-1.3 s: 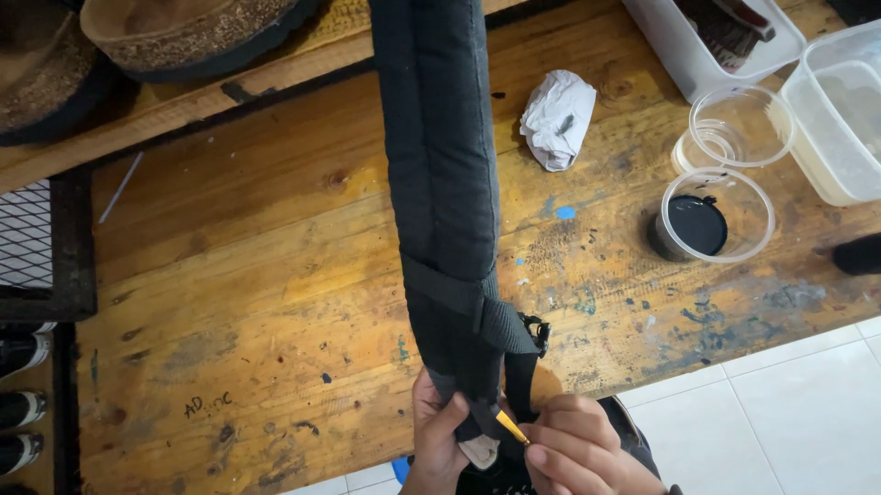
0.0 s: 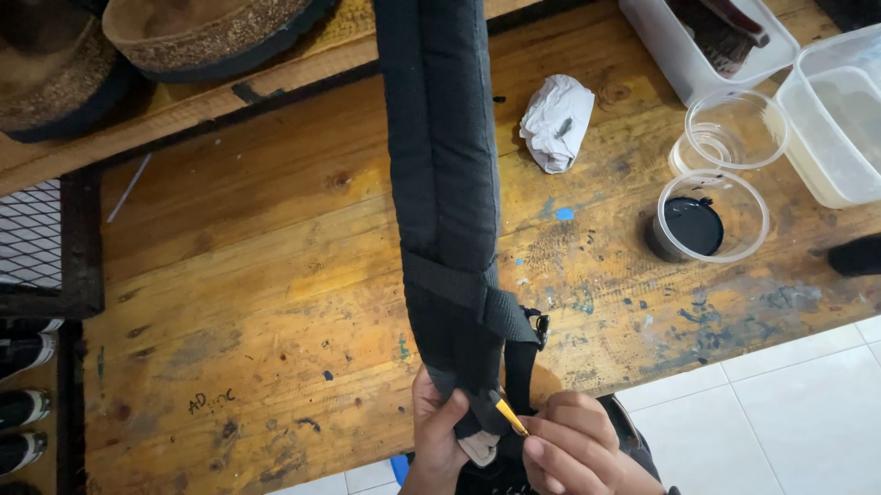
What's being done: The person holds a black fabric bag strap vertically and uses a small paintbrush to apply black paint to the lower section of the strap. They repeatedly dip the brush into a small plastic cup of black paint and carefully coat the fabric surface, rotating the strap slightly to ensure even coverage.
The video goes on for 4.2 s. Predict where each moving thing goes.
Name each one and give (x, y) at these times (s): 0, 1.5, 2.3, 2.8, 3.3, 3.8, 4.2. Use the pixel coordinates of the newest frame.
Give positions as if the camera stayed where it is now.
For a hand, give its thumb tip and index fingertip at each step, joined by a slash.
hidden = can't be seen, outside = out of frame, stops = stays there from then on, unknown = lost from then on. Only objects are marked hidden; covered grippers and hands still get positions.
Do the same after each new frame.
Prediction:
black padded bag strap: (449, 272) (460, 270) (406, 241) (412, 239) (420, 235) (451, 238) (477, 247)
small paintbrush: (537, 445) (542, 459) (832, 275) (791, 240) (800, 247) (783, 327) (647, 452)
left hand: (462, 391)/(462, 358) (465, 391)/(464, 352) (394, 293)/(387, 259) unknown
right hand: (536, 463)/(531, 439) (535, 465)/(542, 452) (794, 241)/(761, 230) (758, 218)/(739, 217) (769, 219)/(748, 220) (778, 288)/(761, 276) outside/(656, 451)

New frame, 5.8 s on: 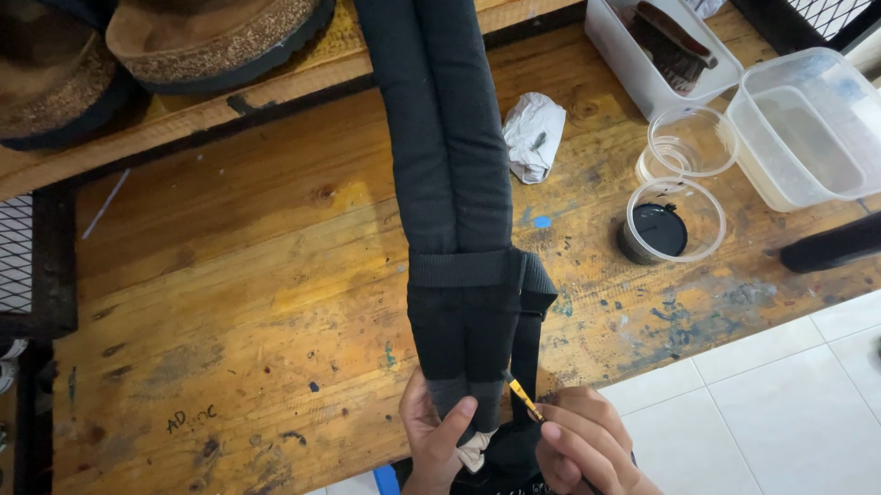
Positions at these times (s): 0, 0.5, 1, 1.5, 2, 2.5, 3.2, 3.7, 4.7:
black padded bag strap: (463, 261) (462, 261) (462, 260) (462, 260) (463, 260) (462, 260) (462, 258) (458, 248) (446, 283)
small paintbrush: (559, 443) (557, 441) (565, 435) (558, 448) (550, 451) (544, 450) (557, 446) (660, 428) outside
left hand: (471, 395)/(455, 357) (471, 395)/(458, 360) (469, 397)/(456, 362) (469, 395)/(455, 356) (470, 395)/(456, 359) (468, 395)/(457, 358) (467, 393)/(453, 354) (474, 401)/(460, 362) (461, 482)/(475, 450)
right hand: (563, 453)/(546, 423) (564, 449)/(549, 421) (566, 441)/(557, 415) (571, 466)/(551, 437) (549, 468)/(541, 440) (550, 467)/(534, 438) (567, 460)/(543, 430) (648, 417)/(634, 390) (576, 481)/(596, 479)

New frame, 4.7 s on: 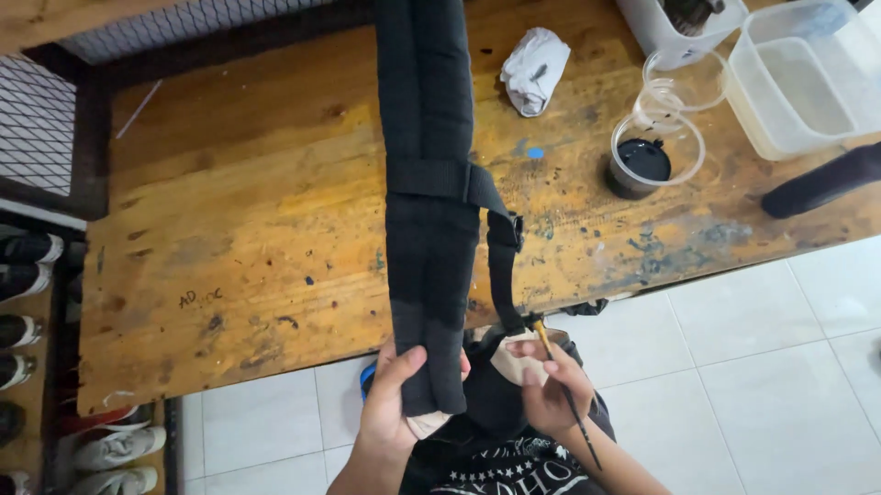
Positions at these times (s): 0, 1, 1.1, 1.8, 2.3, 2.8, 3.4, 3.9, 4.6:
black padded bag strap: (429, 176) (390, 47) (403, 18) (394, 105) hidden hidden outside (442, 55) (461, 60)
small paintbrush: (566, 392) (552, 462) (552, 450) (576, 404) (608, 443) (632, 427) (642, 385) (648, 326) (655, 296)
left hand: (424, 348)/(442, 330) (393, 278)/(436, 262) (405, 253)/(431, 229) (381, 255)/(456, 254) unknown
right hand: (530, 372)/(545, 363) (485, 452)/(548, 455) (484, 446)/(549, 436) (557, 454)/(561, 411) (599, 493)/(591, 453) (612, 456)/(624, 443) (609, 412)/(636, 372) (619, 359)/(643, 317) (620, 311)/(646, 277)

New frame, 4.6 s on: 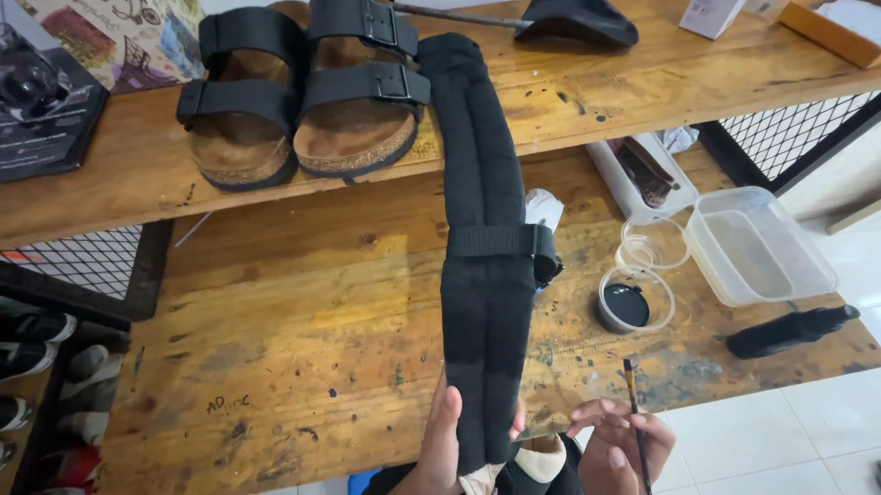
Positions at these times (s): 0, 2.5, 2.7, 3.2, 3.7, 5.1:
black padded bag strap: (487, 245) (443, 360) (457, 389) (498, 324) (466, 178) (477, 202)
small paintbrush: (640, 436) outside outside outside (636, 494) (722, 407)
left hand: (455, 385)/(497, 342) outside outside (421, 455)/(544, 426) (413, 315)/(493, 318) (502, 370)/(504, 322)
right hand: (612, 447)/(632, 418) outside outside outside outside/(625, 466) (709, 379)/(690, 361)

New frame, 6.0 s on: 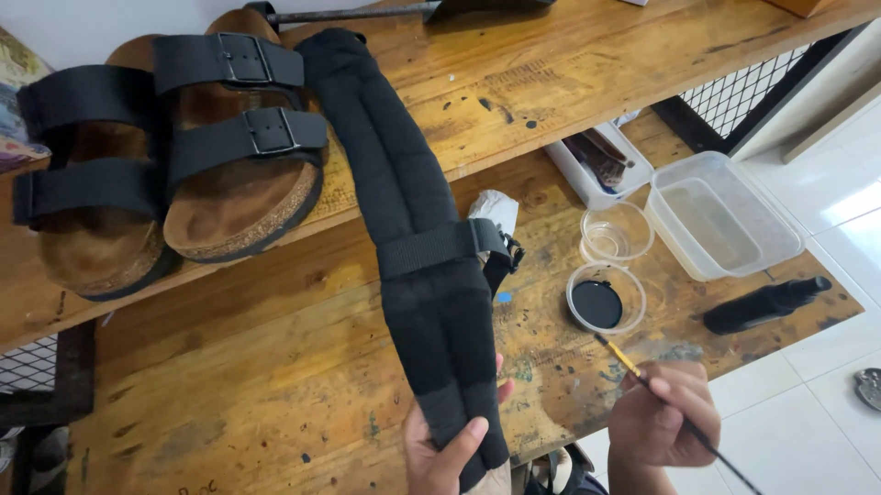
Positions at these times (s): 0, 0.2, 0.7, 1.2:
small paintbrush: (681, 417) (712, 383) (699, 357) (700, 348)
left hand: (481, 417)/(468, 359) (485, 415)/(479, 371) (484, 411)/(469, 362) (484, 417)/(464, 377)
right hand: (676, 404)/(660, 382) (683, 357)/(675, 349) (680, 335)/(671, 330) (667, 319)/(657, 318)

